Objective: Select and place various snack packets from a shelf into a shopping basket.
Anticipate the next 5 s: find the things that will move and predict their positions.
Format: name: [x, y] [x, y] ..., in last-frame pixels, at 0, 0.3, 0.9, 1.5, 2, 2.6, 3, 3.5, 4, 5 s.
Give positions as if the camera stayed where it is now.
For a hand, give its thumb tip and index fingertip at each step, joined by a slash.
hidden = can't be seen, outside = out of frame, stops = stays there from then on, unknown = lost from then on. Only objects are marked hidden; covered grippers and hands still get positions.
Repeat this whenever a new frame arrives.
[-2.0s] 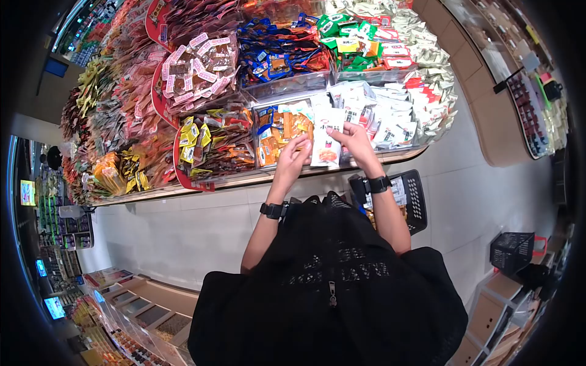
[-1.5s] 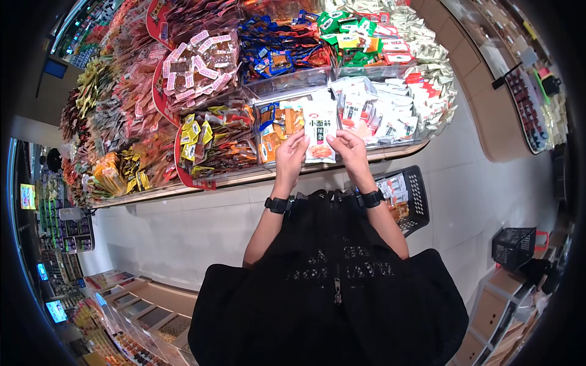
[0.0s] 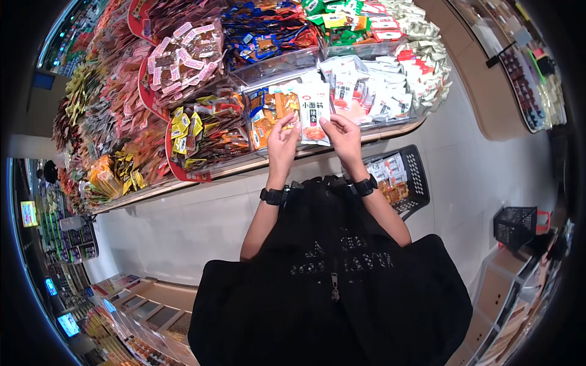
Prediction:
white snack packet: [314, 114] [304, 114] [306, 123] [307, 122] [305, 120] [313, 140] [398, 169] [390, 192] [389, 183] hidden
left hand: [299, 123]/[295, 112] [303, 126]/[308, 119] [297, 126]/[301, 119] [297, 125]/[301, 117] [297, 126]/[296, 115] [309, 142]/[318, 142] [394, 167]/[391, 163] [393, 188]/[389, 186] [385, 182]/[384, 180] [334, 149]/[340, 148]
right hand: [323, 119]/[321, 114] [314, 130]/[315, 121] [318, 128]/[319, 122] [319, 127]/[320, 121] [318, 124]/[320, 118] [322, 154]/[327, 146] [400, 178]/[400, 175] [387, 195]/[386, 196] [385, 186]/[386, 188] [368, 119]/[373, 114]

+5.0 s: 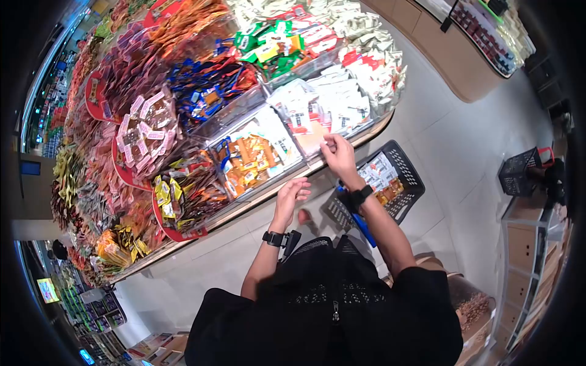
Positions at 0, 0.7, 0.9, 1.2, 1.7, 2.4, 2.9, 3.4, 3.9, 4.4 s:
white snack packet: hidden [309, 131] [335, 172] [371, 183] [373, 183] [372, 182] [371, 183] [363, 176] [358, 185] [359, 186]
left hand: [300, 181]/[306, 178] [278, 193]/[281, 185] [313, 184]/[313, 174] [360, 191]/[360, 181] [361, 190]/[362, 179] [359, 190]/[360, 179] [358, 190]/[359, 179] [358, 189]/[360, 175] [351, 188]/[359, 181] [351, 189]/[359, 182]
right hand: [324, 142]/[328, 134] [311, 145]/[316, 138] [338, 182]/[338, 176] [378, 195]/[374, 189] [379, 191]/[374, 186] [380, 193]/[374, 187] [377, 192]/[372, 187] [364, 199]/[368, 188] [371, 197]/[372, 191] [372, 198]/[373, 192]

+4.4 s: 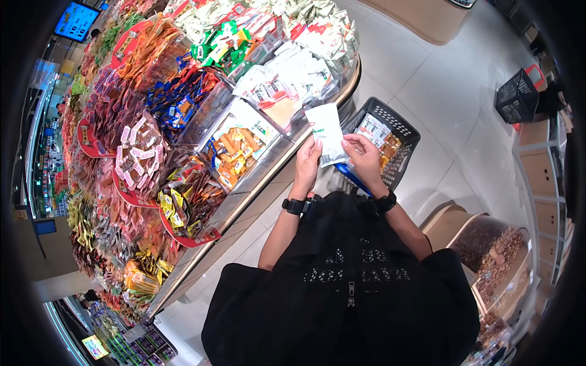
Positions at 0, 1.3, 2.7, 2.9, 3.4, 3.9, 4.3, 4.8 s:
white snack packet: [327, 134] [387, 139] [365, 128] hidden hidden hidden hidden hidden
white snack packet: hidden hidden hidden hidden [260, 144] [254, 154] stops
left hand: [320, 138]/[328, 131] [391, 138]/[390, 137] [359, 125]/[358, 124] [330, 141]/[332, 138] [246, 184]/[248, 177] [242, 158]/[246, 152] [239, 159]/[241, 151] [238, 159]/[240, 151]
right hand: [344, 142]/[344, 136] [397, 148]/[396, 145] [364, 104]/[363, 100] [319, 97]/[314, 89] [259, 133]/[260, 129] [258, 141]/[256, 132] [262, 148]/[260, 145] [260, 148]/[258, 144]

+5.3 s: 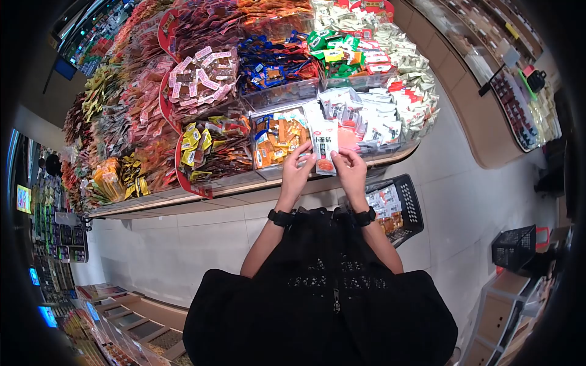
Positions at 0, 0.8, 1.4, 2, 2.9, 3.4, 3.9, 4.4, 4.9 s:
white snack packet: [325, 146] [317, 150] [317, 150] [314, 160] [403, 209] [401, 215] [404, 213] [416, 202] hidden
left hand: [315, 153]/[312, 140] [308, 152]/[314, 145] [308, 153]/[312, 145] [313, 166]/[319, 168] [399, 204]/[397, 205] [396, 212]/[397, 214] [398, 212]/[396, 211] [399, 192]/[401, 194] [330, 155]/[335, 157]
right hand: [332, 151]/[333, 147] [329, 154]/[330, 145] [329, 154]/[331, 146] [321, 171]/[322, 165] [404, 213]/[402, 213] [397, 219]/[398, 221] [398, 219]/[398, 220] [404, 217]/[403, 215] [360, 127]/[362, 124]

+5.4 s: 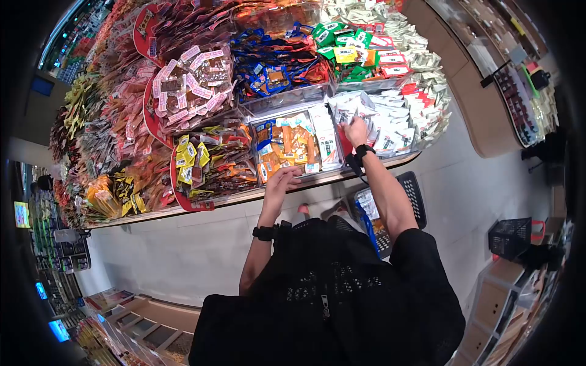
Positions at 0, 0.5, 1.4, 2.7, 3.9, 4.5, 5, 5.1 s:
white snack packet: [353, 117] [348, 153] [352, 159] [340, 149] [335, 151] [394, 207] [404, 228] [399, 226]
left hand: [290, 171]/[297, 166] [337, 166]/[338, 160] [338, 169]/[341, 166] [330, 161]/[334, 159] [324, 162]/[328, 159] [385, 208]/[389, 195] [407, 224]/[404, 221] [401, 222]/[399, 220]
right hand: [342, 122]/[352, 120] [351, 165]/[348, 159] [374, 145]/[367, 140] [353, 160]/[350, 151] [341, 167]/[342, 156] [396, 215]/[394, 212] [404, 231]/[402, 231] [398, 228]/[396, 228]

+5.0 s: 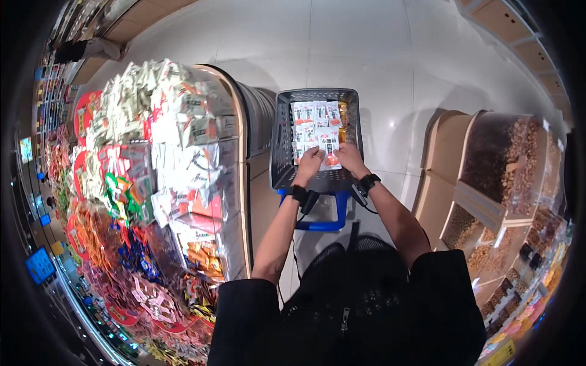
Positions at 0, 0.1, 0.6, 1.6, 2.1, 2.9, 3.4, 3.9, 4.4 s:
white snack packet: [325, 133] [325, 133] [325, 133] [324, 125] [323, 121] stops
white snack packet: [329, 151] [332, 142] [334, 125] hidden hidden [343, 128] [341, 128] [339, 125] [341, 130]
left hand: [321, 151]/[319, 148] [325, 142]/[325, 141] [331, 132]/[328, 125] [319, 118]/[315, 110] [311, 122]/[305, 112] [320, 138]/[308, 126] [327, 141]/[329, 131] [318, 138]/[312, 128] [319, 150]/[307, 141]
right hand: [333, 152]/[333, 152] [335, 143]/[335, 143] [335, 127]/[342, 125] [328, 117]/[329, 107] [331, 118]/[340, 110] [338, 134]/[343, 131] [336, 130]/[345, 122] [330, 129]/[334, 125] [328, 146]/[332, 141]

